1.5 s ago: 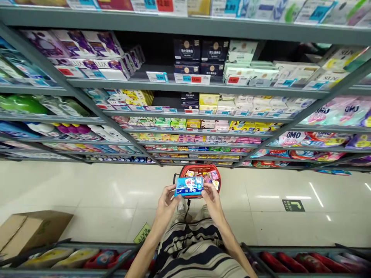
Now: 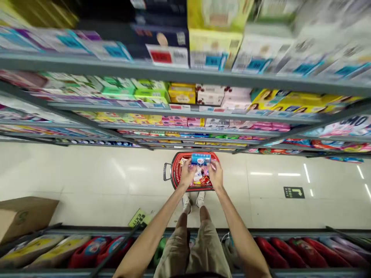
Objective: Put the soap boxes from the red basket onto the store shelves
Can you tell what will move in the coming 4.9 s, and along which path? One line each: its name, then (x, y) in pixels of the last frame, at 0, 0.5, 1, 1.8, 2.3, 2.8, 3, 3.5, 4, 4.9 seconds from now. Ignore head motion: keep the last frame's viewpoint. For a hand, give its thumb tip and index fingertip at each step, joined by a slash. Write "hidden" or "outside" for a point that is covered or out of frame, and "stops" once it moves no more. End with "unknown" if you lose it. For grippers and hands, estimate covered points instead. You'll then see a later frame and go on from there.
blue soap pack: (201, 160) (203, 138) (203, 137) (202, 136) (202, 136) (202, 136) (201, 136) (201, 136) (202, 135) hidden
left hand: (197, 167)/(194, 159) (199, 145)/(196, 137) (198, 145)/(197, 137) (202, 142)/(194, 133) (200, 143)/(195, 134) (201, 141)/(195, 133) (202, 141)/(195, 133) (202, 141)/(195, 133) (200, 140)/(195, 133) (188, 140)/(186, 137)
right hand: (208, 164)/(209, 162) (208, 142)/(208, 140) (208, 141)/(209, 137) (205, 141)/(210, 134) (205, 141)/(211, 135) (204, 140)/(210, 135) (202, 141)/(206, 134) (202, 141)/(206, 134) (204, 142)/(209, 134) (202, 142)/(200, 138)

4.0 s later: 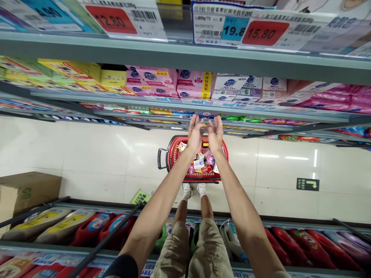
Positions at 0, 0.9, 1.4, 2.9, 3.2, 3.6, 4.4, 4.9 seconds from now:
left hand: (203, 124)/(195, 111) (183, 121)/(181, 116) (172, 108)/(170, 109) (198, 121)/(197, 118) (199, 120)/(198, 118) (199, 121)/(198, 119) (200, 121)/(197, 116) (170, 121)/(166, 112)
right hand: (209, 126)/(218, 114) (207, 127)/(204, 119) (201, 126)/(201, 121) (211, 123)/(213, 121) (210, 121)/(214, 119) (211, 122)/(214, 119) (211, 123)/(214, 118) (197, 129)/(197, 118)

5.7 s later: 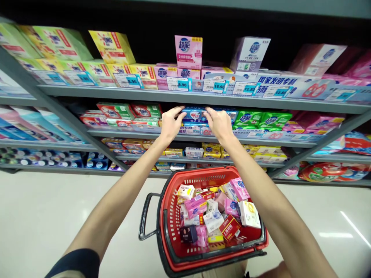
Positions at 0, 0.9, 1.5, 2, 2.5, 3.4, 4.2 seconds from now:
pink soap pack: (240, 189) (240, 189) (240, 189) (240, 189) (241, 188) outside hidden
left hand: (185, 113)/(187, 108) (209, 120)/(212, 112) (211, 115)/(214, 109) (211, 123)/(214, 111) (243, 191)/(236, 197) unknown
right hand: (206, 113)/(206, 108) (231, 120)/(229, 111) (234, 118)/(229, 111) (238, 129)/(233, 119) (250, 214)/(253, 214) outside unknown

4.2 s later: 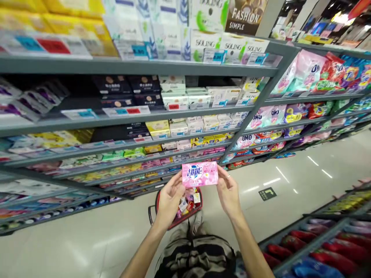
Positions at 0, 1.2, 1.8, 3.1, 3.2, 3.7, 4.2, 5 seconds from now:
pink soap pack: (200, 174) (241, 176) (229, 172) (222, 151) stops
right hand: (219, 180)/(215, 167) (246, 178)/(242, 175) (235, 173)/(232, 171) (226, 155)/(226, 149) (226, 154)/(226, 148) (224, 152)/(227, 146) (223, 153)/(226, 147) (225, 156)/(223, 153)

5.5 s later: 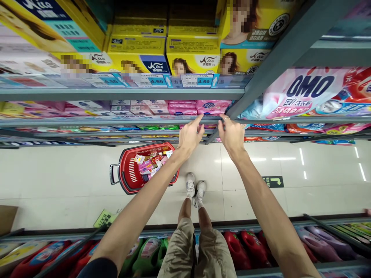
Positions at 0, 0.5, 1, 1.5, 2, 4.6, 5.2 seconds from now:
white and yellow soap box: (168, 158) (168, 158) (168, 158) (168, 158) (168, 158) (168, 158) (137, 169)
left hand: (202, 127)/(203, 114) (196, 118)/(198, 116) (197, 117)/(198, 117) (185, 120)/(185, 118) (180, 119)/(178, 115) unknown
right hand: (221, 122)/(220, 115) (224, 119)/(224, 117) (224, 118)/(224, 117) (216, 121)/(217, 119) (198, 118)/(202, 112) (179, 187)/(182, 187) (167, 175)/(169, 163)

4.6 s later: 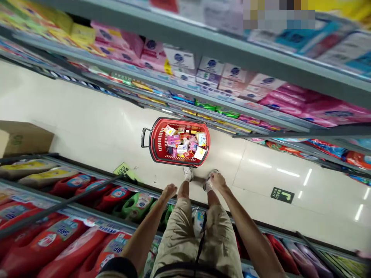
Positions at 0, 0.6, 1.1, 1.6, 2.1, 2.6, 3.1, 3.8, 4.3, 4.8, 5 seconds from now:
white and yellow soap box: (200, 153) (198, 152) (178, 153) hidden hidden hidden hidden hidden hidden hidden hidden
right hand: (209, 176)/(211, 176) (196, 158)/(200, 147) (171, 160)/(184, 142) unknown

